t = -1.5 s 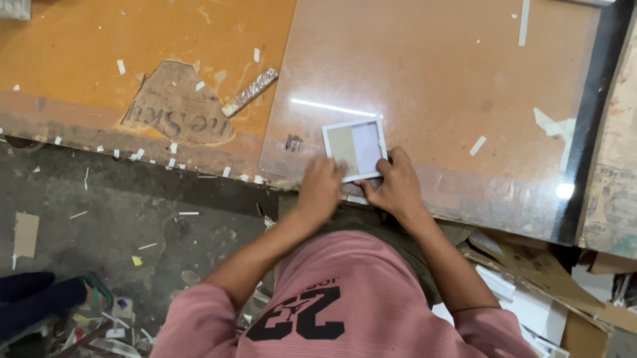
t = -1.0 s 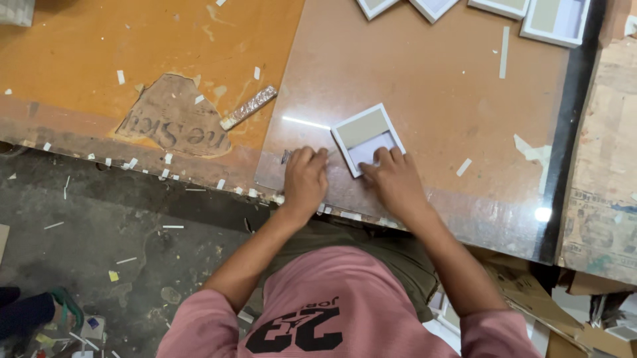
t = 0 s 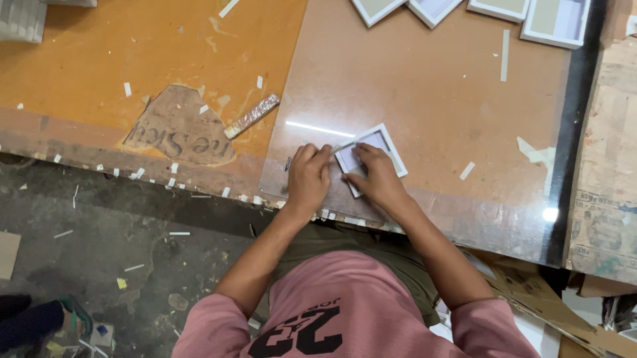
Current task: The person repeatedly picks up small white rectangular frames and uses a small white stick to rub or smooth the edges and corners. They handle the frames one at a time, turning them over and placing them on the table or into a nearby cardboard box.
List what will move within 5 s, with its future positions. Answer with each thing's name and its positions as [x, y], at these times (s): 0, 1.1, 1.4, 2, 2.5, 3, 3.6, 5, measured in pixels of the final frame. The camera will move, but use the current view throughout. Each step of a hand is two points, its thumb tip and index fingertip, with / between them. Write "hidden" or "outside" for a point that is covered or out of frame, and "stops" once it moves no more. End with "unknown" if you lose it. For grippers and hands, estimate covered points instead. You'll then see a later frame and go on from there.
small flat whitish stick: [338, 149] [320, 170] [360, 160] [339, 141] [351, 147] [363, 152] [323, 194] [306, 147]
small white rectangular frame: [370, 159] [376, 156] [373, 174] [399, 153] [393, 143] [389, 163] [412, 181] [489, 293]
small white rectangular frame: [376, 8] [376, 8] [376, 8] [376, 8] [376, 8] [376, 8] [376, 8] [382, 132]
left hand: [326, 162]/[332, 148] [310, 175]/[317, 163] [348, 169]/[360, 151] [379, 129]/[389, 115] [378, 182]/[389, 169] [411, 151]/[413, 147] [340, 205]/[352, 199] [323, 152]/[329, 138]
right hand: [346, 178]/[353, 153] [353, 180]/[361, 169] [384, 175]/[376, 162] [379, 188]/[419, 138] [385, 179]/[425, 130] [388, 197]/[431, 128] [414, 219]/[436, 168] [366, 175]/[366, 163]

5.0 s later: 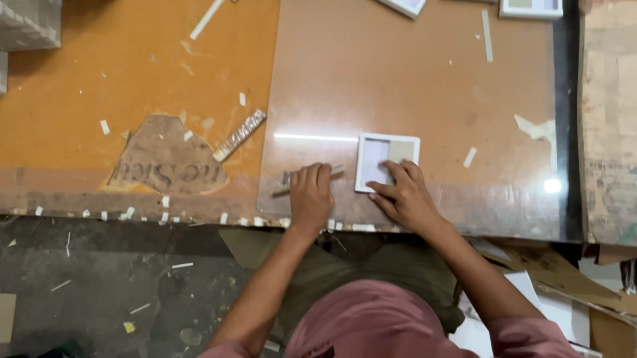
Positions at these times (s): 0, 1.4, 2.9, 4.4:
small flat whitish stick: [309, 182] [339, 220] [314, 182] [322, 150]
small white rectangular frame: [388, 164] [387, 186] [359, 181] [350, 179]
left hand: [326, 183]/[330, 169] [347, 223]/[360, 213] [312, 188]/[321, 174] [327, 156]/[339, 149]
right hand: [374, 200]/[372, 187] [379, 219]/[389, 209] [369, 201]/[374, 154] [347, 215]/[362, 146]

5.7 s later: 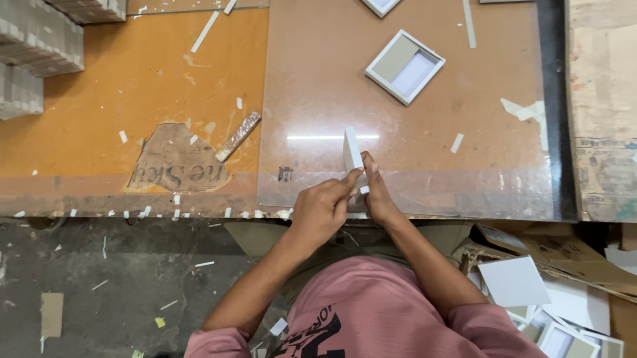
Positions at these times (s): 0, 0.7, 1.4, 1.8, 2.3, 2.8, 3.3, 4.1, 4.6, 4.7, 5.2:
small flat whitish stick: [333, 194] [337, 150] hidden hidden [335, 158] [336, 178] [337, 199] [335, 141] [334, 193] [333, 190] [338, 131]
small white rectangular frame: [354, 159] [354, 153] [347, 160] [344, 159] [358, 163] [356, 161] [344, 170] [360, 166] [348, 163] [353, 165] [370, 159]
left hand: [343, 194]/[358, 168] [337, 157]/[339, 135] [334, 168]/[349, 146] [335, 167]/[346, 148] [341, 166]/[341, 145] [337, 134]/[345, 124] [363, 194]/[369, 175] [353, 151]/[344, 133] [363, 195]/[366, 171] [357, 179]/[362, 162] [348, 134]/[362, 120]
right hand: [377, 164]/[351, 163] [354, 180]/[350, 159] [353, 189]/[347, 165] [354, 184]/[347, 160] [340, 203]/[344, 169] [354, 201]/[356, 169] [345, 196]/[360, 170] [349, 186]/[352, 164] [353, 195]/[355, 166] [351, 194]/[353, 167] [363, 194]/[409, 148]

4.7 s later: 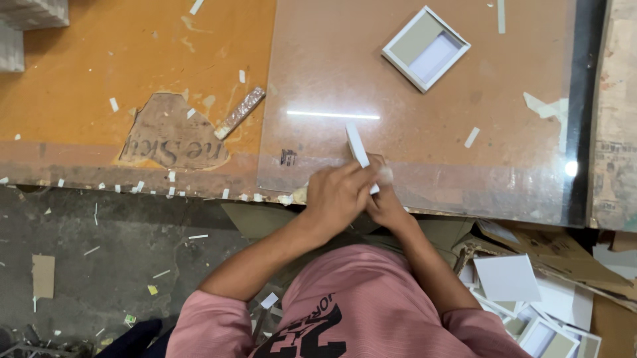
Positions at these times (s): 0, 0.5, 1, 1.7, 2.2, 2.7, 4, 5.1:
small flat whitish stick: [343, 186] [349, 121] [363, 188] [320, 186] [297, 191] [326, 153] [355, 114] [360, 102]
small white rectangular frame: [361, 157] [380, 152] [368, 149] [397, 159] [579, 270] hidden hidden hidden
small white rectangular frame: [426, 49] [426, 49] [426, 49] [426, 49] [426, 49] [401, 130] [415, 127] [410, 136]
left hand: [369, 175]/[375, 158] [360, 125]/[375, 111] [354, 194]/[368, 179] [324, 195]/[341, 184] [308, 194]/[313, 182] [329, 154]/[333, 142] [348, 125]/[357, 111] [370, 103]/[383, 98]
right hand: [358, 187]/[361, 159] [371, 188]/[422, 143] [371, 190]/[416, 138] [397, 200]/[442, 156] [459, 162]/[481, 132] [375, 166]/[382, 152] [386, 165]/[390, 147] [388, 170]/[404, 159]

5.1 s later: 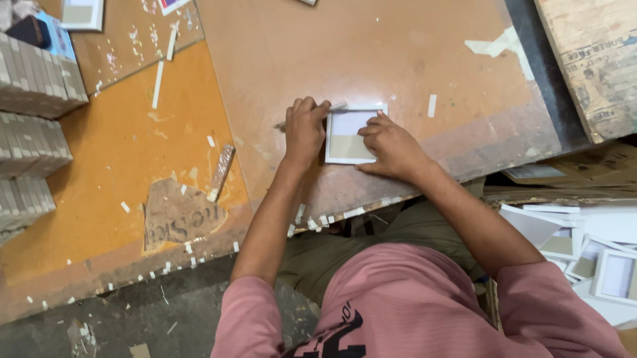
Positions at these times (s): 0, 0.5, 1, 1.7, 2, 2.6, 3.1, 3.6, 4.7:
small flat whitish stick: [312, 115] [304, 146] [302, 123] [301, 147] [300, 152] [305, 111] [317, 105] [301, 153] [328, 170]
small white rectangular frame: [356, 134] [350, 137] [345, 141] [345, 148] [347, 149] [351, 138] [352, 137] [349, 135] [358, 130]
left hand: [321, 113]/[331, 103] [304, 150]/[311, 138] [311, 124]/[317, 120] [309, 146]/[316, 136] [308, 155]/[316, 144] [315, 116]/[318, 106] [327, 107]/[336, 99] [320, 158]/[324, 149] [348, 167]/[356, 152]
right hand: [363, 168]/[374, 152] [363, 172]/[384, 156] [364, 173]/[384, 156] [372, 172]/[349, 141] [379, 165]/[346, 141] [352, 170]/[361, 103] [356, 170]/[363, 104] [355, 169]/[363, 107] [374, 164]/[386, 96]

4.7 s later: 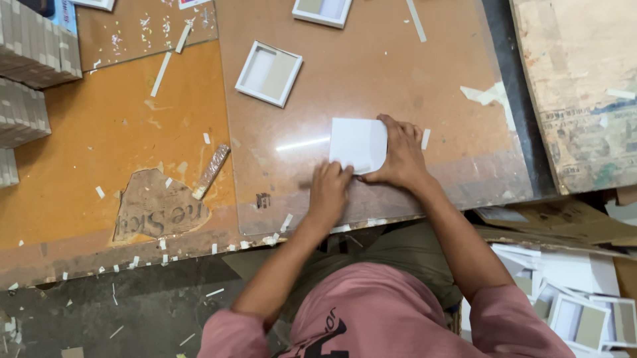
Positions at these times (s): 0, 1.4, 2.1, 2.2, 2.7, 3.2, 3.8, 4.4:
small flat whitish stick: [323, 181] [324, 176] [325, 187] [326, 189] [327, 199] [346, 216] [329, 195] [335, 204]
small white rectangular frame: [358, 145] [352, 176] [336, 197] [333, 195] [333, 220] [339, 192] [332, 188] [334, 198]
left hand: [342, 181]/[351, 168] [321, 182]/[323, 178] [324, 203]/[332, 179] [299, 188]/[303, 164] [326, 203]/[324, 209] [344, 224]/[343, 207] [330, 201]/[326, 181] [329, 204]/[327, 193]
right hand: [366, 181]/[384, 121] [362, 161]/[372, 146] [357, 212]/[349, 205] [357, 217]/[349, 203] [352, 242]/[338, 209] [354, 227]/[347, 225] [348, 230]/[342, 214] [354, 222]/[341, 198]

